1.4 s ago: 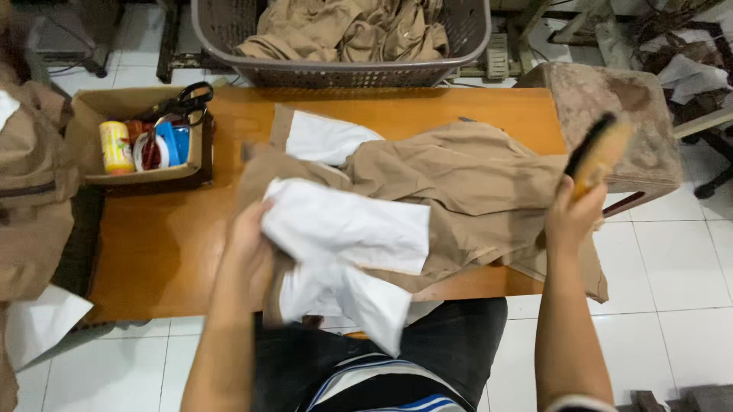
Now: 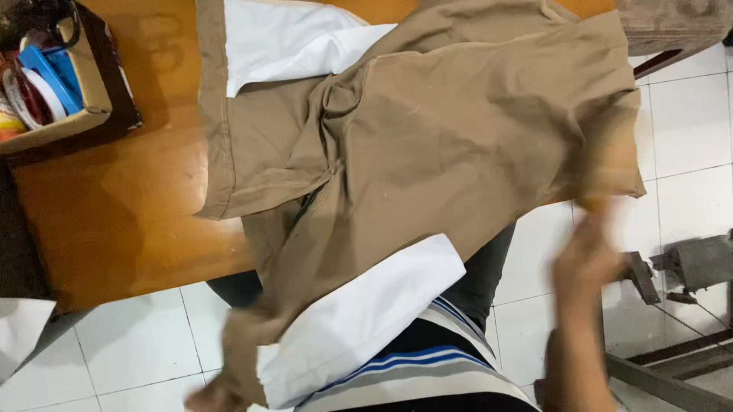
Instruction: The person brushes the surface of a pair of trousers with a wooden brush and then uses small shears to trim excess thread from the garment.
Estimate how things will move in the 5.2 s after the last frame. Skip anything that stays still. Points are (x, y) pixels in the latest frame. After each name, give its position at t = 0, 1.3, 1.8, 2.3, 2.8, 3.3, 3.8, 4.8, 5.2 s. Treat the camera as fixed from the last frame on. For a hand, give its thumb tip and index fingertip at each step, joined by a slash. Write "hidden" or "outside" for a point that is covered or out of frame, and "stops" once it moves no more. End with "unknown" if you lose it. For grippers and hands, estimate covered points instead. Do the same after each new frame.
khaki trousers with white pockets: (401, 172) hidden hidden (383, 193) (368, 183) (366, 176) (369, 181) (387, 157) (389, 153)
wooden brush with black bristles: (607, 166) (354, 252) (397, 175) (673, 135) (632, 183) (663, 174) outside outside (414, 171)
right hand: (559, 231)/(578, 217) (420, 255)/(415, 246) (455, 225)/(453, 201) (616, 200)/(650, 172) (610, 218)/(612, 220) (585, 186)/(608, 192) (668, 200)/(680, 205) (687, 33)/(716, 14) (447, 188)/(454, 176)

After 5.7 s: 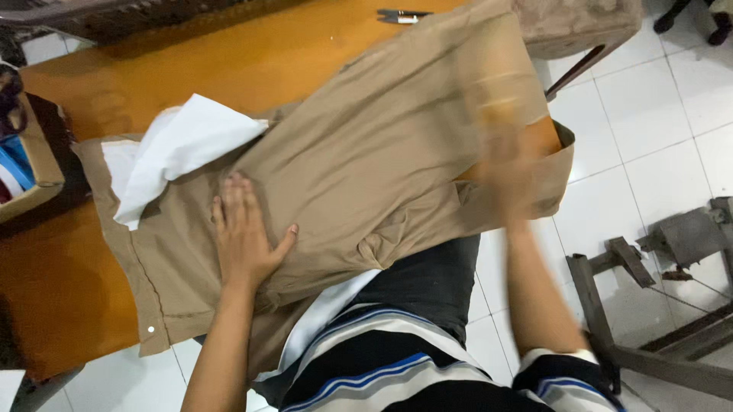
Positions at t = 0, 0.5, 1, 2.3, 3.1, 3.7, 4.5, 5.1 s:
khaki trousers with white pockets: (332, 189) (334, 188) (324, 191) (329, 179) (342, 192) (354, 184) (348, 184) (328, 192)
wooden brush with black bristles: (497, 92) (529, 62) (380, 184) (400, 144) (431, 116) (461, 111) (293, 217) (426, 105)
left hand: (297, 228)/(246, 182) (294, 227)/(241, 183) (259, 207)/(244, 177) (267, 201)/(239, 171) (249, 186)/(232, 160) (201, 195)/(148, 173) (183, 233)/(183, 241) (161, 264)/(133, 194)
right hand: (494, 141)/(496, 141) (515, 98)/(518, 85) (420, 224)/(406, 208) (432, 185)/(430, 185) (398, 183)/(457, 128) (442, 169)/(461, 141) (337, 250)/(321, 235) (427, 160)/(423, 144)

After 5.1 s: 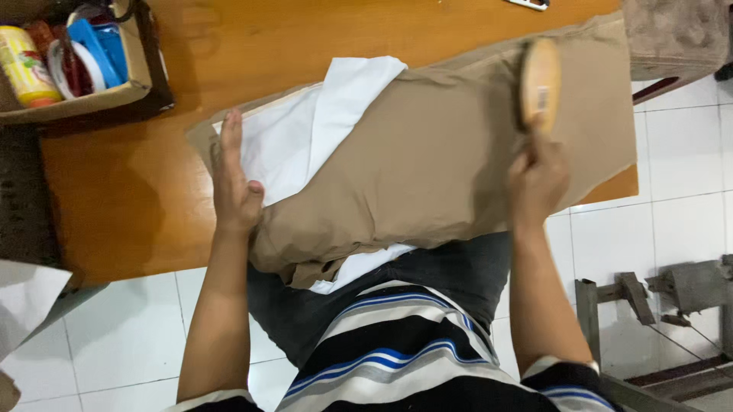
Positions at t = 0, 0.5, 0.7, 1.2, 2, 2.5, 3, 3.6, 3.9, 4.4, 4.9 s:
khaki trousers with white pockets: (407, 160) (412, 152) (412, 160) (416, 157) (409, 158) (410, 155) (408, 159) (409, 160) (411, 154) (411, 146) (406, 113)
wooden brush with black bristles: (538, 92) (537, 101) (501, 109) (710, 98) (496, 85) (285, 152) (252, 180) (350, 145) (549, 89) (528, 79) (502, 11)
left hand: (257, 191)/(230, 115) (305, 178)/(268, 119) (317, 190)/(270, 117) (300, 193)/(255, 121) (286, 175)/(249, 125) (195, 168)/(139, 133) (167, 187)/(126, 147) (194, 165)/(180, 125) (224, 153)/(199, 125) (326, 177)/(301, 128) (316, 112)/(303, 84)
right hand: (520, 148)/(521, 131) (534, 151)/(532, 140) (505, 176)/(499, 171) (686, 131)/(670, 125) (462, 148)/(494, 122) (349, 185)/(340, 180) (314, 207)/(306, 196) (399, 178)/(383, 168) (544, 134)/(549, 109) (502, 125)/(540, 106) (497, 39)/(524, 3)

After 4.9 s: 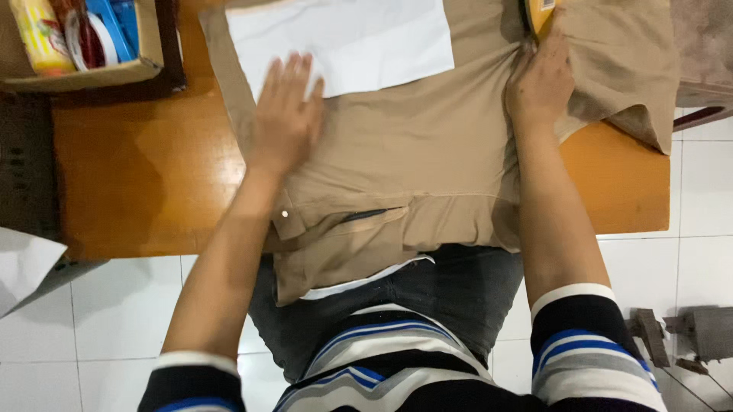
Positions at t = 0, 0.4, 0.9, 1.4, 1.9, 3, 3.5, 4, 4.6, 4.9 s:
khaki trousers with white pockets: (424, 114) (422, 125) (417, 127) (412, 133) (417, 135) (404, 148) (404, 149) (404, 149) (423, 141) (422, 147)
wooden brush with black bristles: (541, 14) (464, 55) (553, 194) (453, 205) (341, 248) (330, 230) (303, 193) (294, 221) (515, 216) (389, 226)
left hand: (329, 104)/(317, 73) (282, 145)/(269, 108) (262, 143)/(230, 110) (269, 144)/(232, 113) (236, 159)/(223, 115) (200, 161)/(230, 116) (161, 162)/(210, 114) (172, 152)/(218, 114) (265, 168)/(256, 120) (268, 164)/(257, 121)
right hand: (532, 44)/(566, 6) (466, 126)/(472, 93) (533, 249)/(531, 229) (465, 255)/(453, 247) (395, 281)/(373, 271) (369, 265)/(370, 266) (355, 225)/(340, 220) (348, 254)/(345, 260) (506, 269)/(504, 261) (428, 273)/(423, 273)

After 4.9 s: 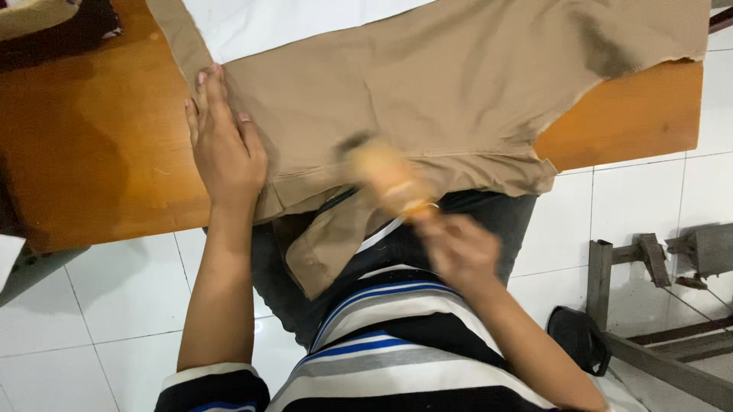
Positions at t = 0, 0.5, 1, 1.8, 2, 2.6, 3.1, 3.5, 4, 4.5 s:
khaki trousers with white pockets: (418, 80) (423, 79) (422, 80) (418, 80) (414, 80) (408, 52) (407, 35) (396, 39) (394, 65) (387, 91)
wooden brush with black bristles: (387, 180) (624, 161) (509, 152) (421, 185) (529, 149) outside outside (573, 89) stops
small thread shears: hidden hidden hidden hidden hidden hidden outside outside (527, 86) (432, 161)
left hand: (238, 121)/(213, 68) (265, 129)/(258, 108) (350, 171)/(351, 170) (341, 167)/(345, 169) (360, 194)/(348, 188) (403, 177)/(381, 120) (389, 176)/(384, 127) (395, 195)/(361, 154) (387, 168)/(377, 160) (398, 170)/(379, 162)
right hand: (436, 226)/(430, 227) (580, 218)/(603, 201) (499, 206)/(511, 183) (462, 232)/(453, 225) (512, 212)/(525, 188) (647, 46)/(679, 8) outside outside (505, 109)/(495, 102) (426, 174)/(418, 147)

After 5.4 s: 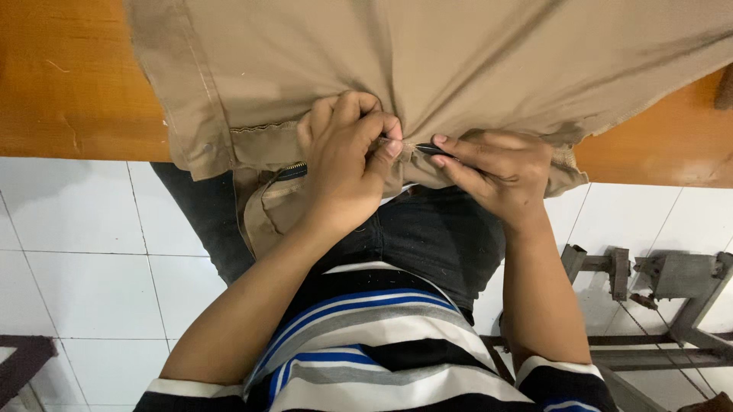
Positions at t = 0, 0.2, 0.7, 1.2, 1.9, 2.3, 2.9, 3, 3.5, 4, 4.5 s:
small thread shears: (441, 152) (441, 151) (437, 154) (486, 157) (473, 156) (484, 154) (480, 158) (464, 164) (486, 153) (494, 152) (499, 154)
left hand: (403, 142)/(393, 145) (402, 142)/(393, 146) (400, 143)/(393, 146) (401, 144)/(393, 145) (398, 142)/(391, 146) (397, 141)/(392, 144) (397, 143)/(390, 144) (397, 142)/(391, 145) (398, 141)/(391, 144) (415, 153)/(401, 135) (429, 148)/(424, 143)
right hand: (437, 151)/(438, 140) (437, 150)/(438, 140) (434, 152)/(437, 141) (449, 153)/(462, 124) (439, 137)/(441, 132) (445, 134)/(448, 133) (438, 141)/(443, 138) (430, 145)/(434, 138) (459, 135)/(456, 134) (460, 139)/(463, 135) (473, 156)/(489, 118)

